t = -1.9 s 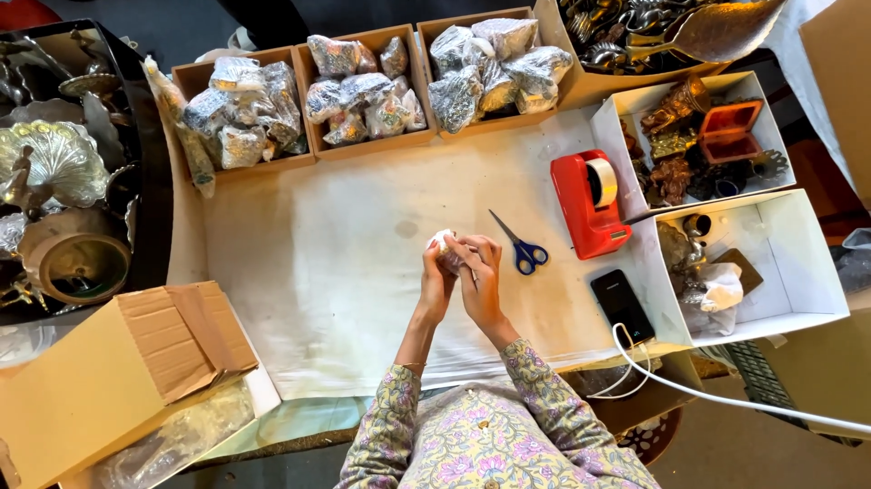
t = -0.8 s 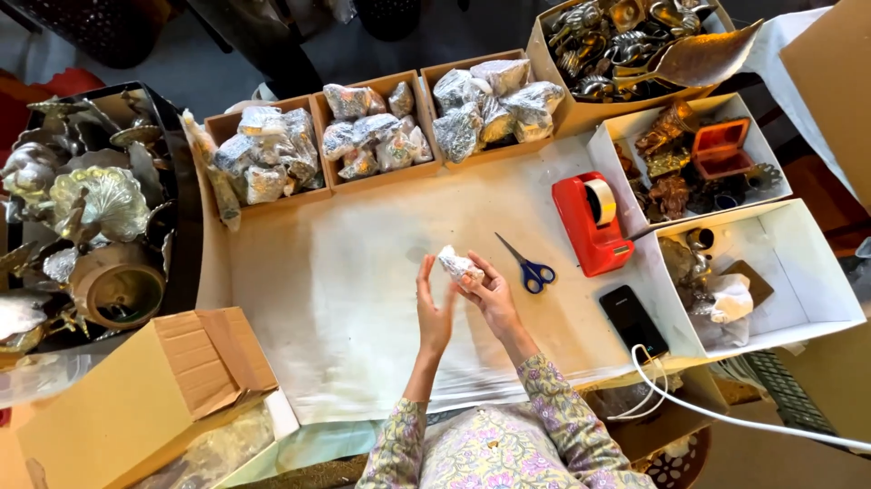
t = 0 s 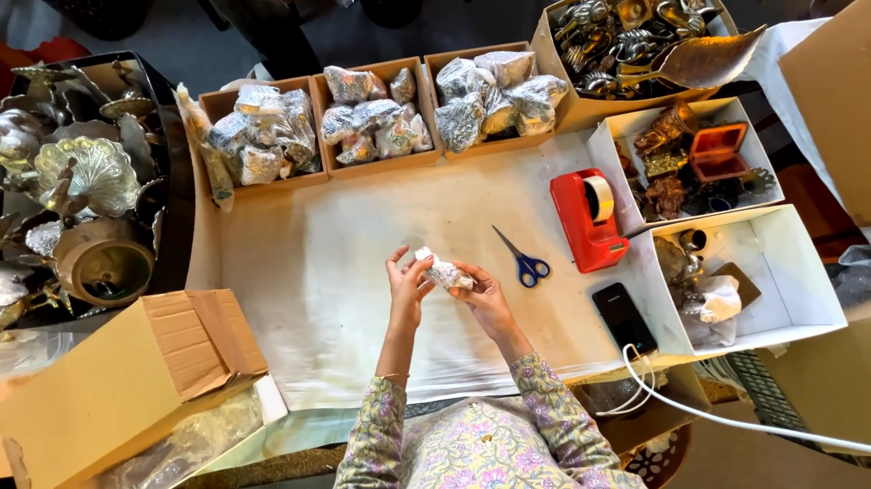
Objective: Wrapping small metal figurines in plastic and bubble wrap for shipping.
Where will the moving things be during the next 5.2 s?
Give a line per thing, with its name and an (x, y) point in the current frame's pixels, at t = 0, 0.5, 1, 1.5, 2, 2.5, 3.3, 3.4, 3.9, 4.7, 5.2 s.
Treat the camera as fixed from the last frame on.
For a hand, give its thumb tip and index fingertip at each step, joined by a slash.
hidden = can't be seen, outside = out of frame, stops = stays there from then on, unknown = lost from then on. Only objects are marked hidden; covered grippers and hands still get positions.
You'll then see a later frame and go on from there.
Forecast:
small plastic-wrapped figurine: (445, 273) (458, 269) (436, 259) (452, 266) (453, 274) (450, 283) (440, 285) (436, 286) (431, 283) (423, 280) (433, 292)
left hand: (427, 258)/(404, 246) (444, 261)/(442, 252) (441, 268)/(412, 251) (432, 276)/(416, 255) (456, 277)/(441, 256) (451, 284)/(434, 265) (441, 286)/(428, 260) (436, 285)/(428, 264) (425, 276)/(425, 271) (418, 277)/(419, 269) (426, 283)/(425, 280)
right hand: (455, 291)/(455, 262) (465, 285)/(468, 260) (452, 282)/(456, 256) (468, 274)/(461, 262) (466, 280)/(460, 265) (463, 285)/(459, 277) (454, 284)/(449, 275) (450, 285)/(445, 276) (437, 282)/(436, 270) (444, 282)/(438, 262) (445, 284)/(444, 268)

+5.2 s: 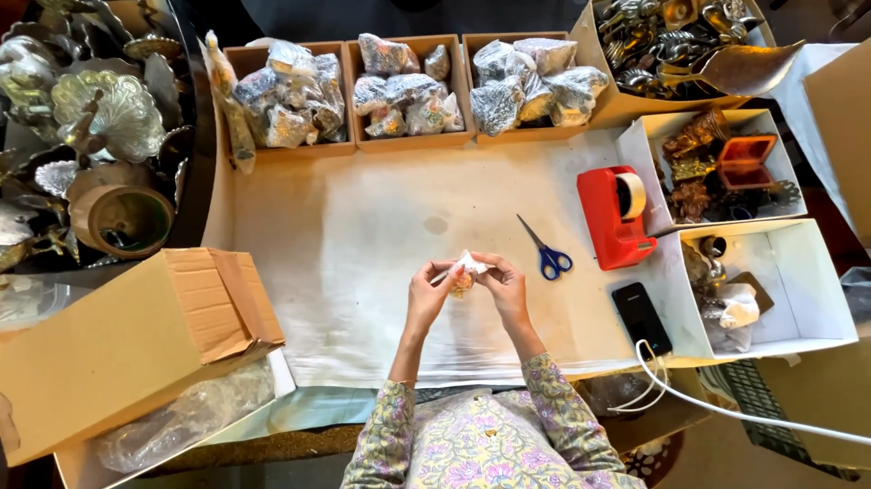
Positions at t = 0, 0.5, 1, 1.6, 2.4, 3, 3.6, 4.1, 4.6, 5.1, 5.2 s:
small plastic-wrapped figurine: (463, 276) (465, 277) (469, 282) (459, 281) (480, 283) (471, 282) (474, 288) (477, 277) (470, 268) (462, 269) (459, 269)
left hand: (457, 266)/(454, 263) (458, 268)/(453, 255) (462, 274)/(462, 271) (452, 264)/(454, 256) (464, 271)/(463, 247) (466, 272)/(465, 266) (467, 270)/(469, 253) (471, 264)/(461, 235) (467, 259)/(461, 243) (460, 265)/(453, 256) (460, 266)/(452, 258)

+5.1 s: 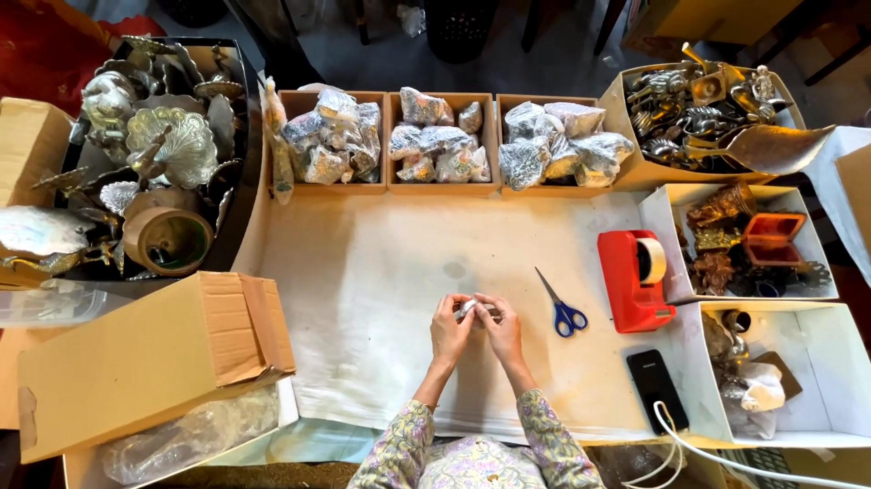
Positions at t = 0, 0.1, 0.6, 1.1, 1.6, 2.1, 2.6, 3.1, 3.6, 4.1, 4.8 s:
small plastic-wrapped figurine: (474, 311) (471, 311) (471, 316) (471, 316) (470, 320) (467, 319) (469, 308) (471, 304) (476, 300) (483, 290) (480, 289)
right hand: (478, 305)/(477, 296) (479, 305)/(477, 298) (481, 309)/(479, 300) (476, 312)/(474, 307) (478, 309)/(484, 304) (469, 318)/(470, 309) (472, 304)/(474, 298) (475, 306)/(476, 299) (479, 304)/(476, 298) (525, 298)/(527, 287) (661, 298)/(670, 300)

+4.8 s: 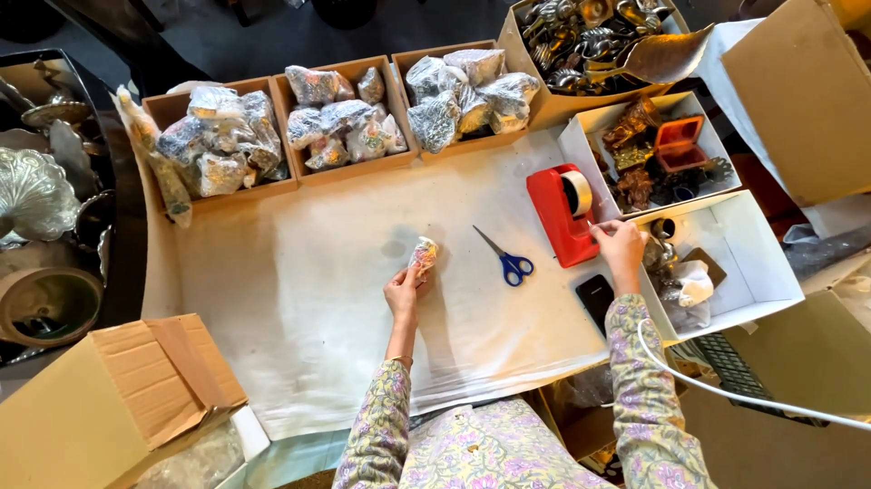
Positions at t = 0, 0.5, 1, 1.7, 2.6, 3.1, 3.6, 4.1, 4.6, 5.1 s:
piece of clear tape: hidden (590, 211) (608, 244) (595, 276) hidden hidden hidden hidden hidden hidden
right hand: (592, 225)/(600, 225) (599, 216)/(603, 218) (600, 239)/(616, 235) (591, 265)/(603, 263) (430, 267)/(434, 258) (424, 266)/(423, 256) (422, 263)/(423, 254) (420, 260)/(431, 249) (431, 265)/(424, 261) (425, 269)/(424, 265)

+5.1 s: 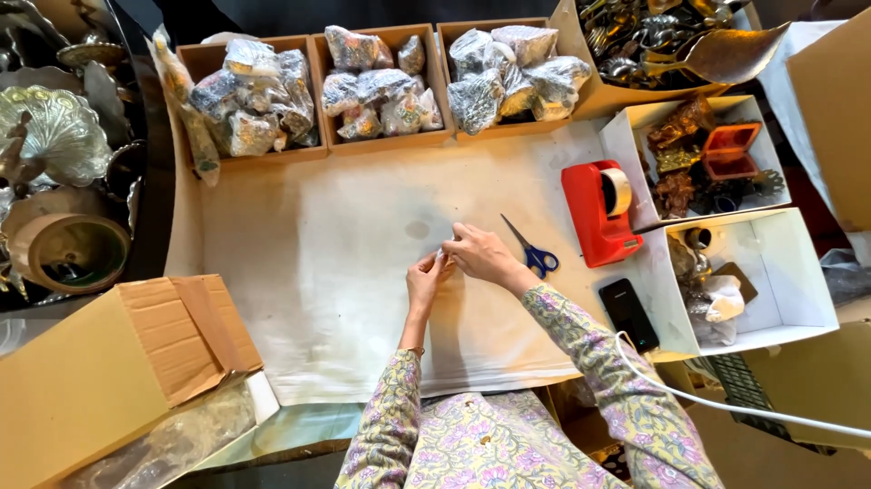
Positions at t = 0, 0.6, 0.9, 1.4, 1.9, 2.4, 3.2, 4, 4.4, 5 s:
small plastic-wrapped figurine: (446, 253) (451, 246) (452, 271) (451, 261) (457, 263) (451, 253) (353, 120) (376, 115) stops
left hand: (441, 254)/(445, 249) (435, 258)/(430, 248) (443, 289)/(450, 269) (429, 262)/(431, 249) (436, 263)/(433, 253) (430, 261)/(431, 252) (334, 129)/(315, 131) (381, 162)/(366, 143) (484, 375)/(494, 350) (450, 307)/(445, 282)
right hand: (449, 255)/(449, 251) (478, 237)/(472, 241) (475, 253)/(467, 250) (474, 256)/(468, 251) (476, 256)/(470, 247) (469, 246)/(462, 237) (462, 247)/(459, 241) (462, 248)/(458, 243) (463, 245)/(460, 239) (511, 244)/(508, 240)

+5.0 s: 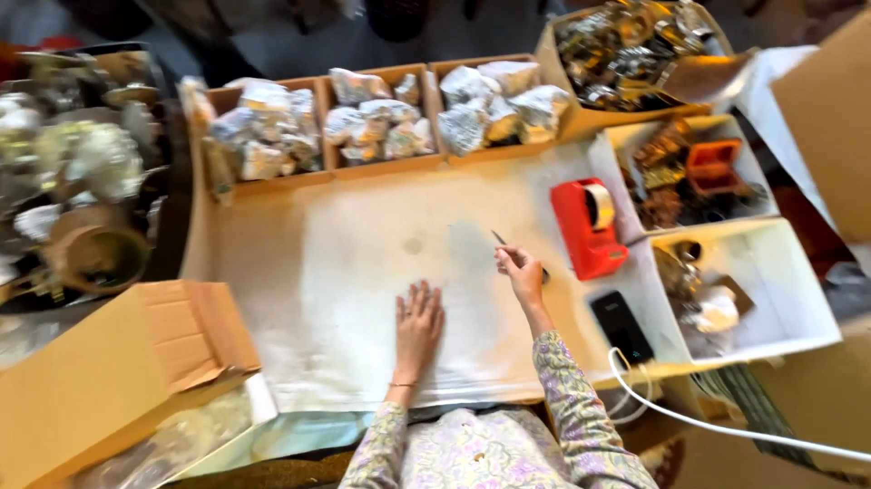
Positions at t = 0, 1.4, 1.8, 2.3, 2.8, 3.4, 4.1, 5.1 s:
white cloth: (716, 311) (729, 259) (462, 282) (492, 261) (455, 276) (468, 288) stops
left hand: (444, 313)/(438, 289) (440, 307)/(432, 290) (436, 269)/(460, 263) (480, 286)/(470, 262) (451, 282)/(458, 281) (464, 282)/(466, 285) stops
right hand: (503, 253)/(500, 250) (716, 271)/(730, 260) (498, 270)/(480, 265) (498, 262)/(490, 257) (472, 285)/(459, 260) (567, 241)/(566, 230) (699, 221)/(705, 216) (619, 194)/(626, 178)

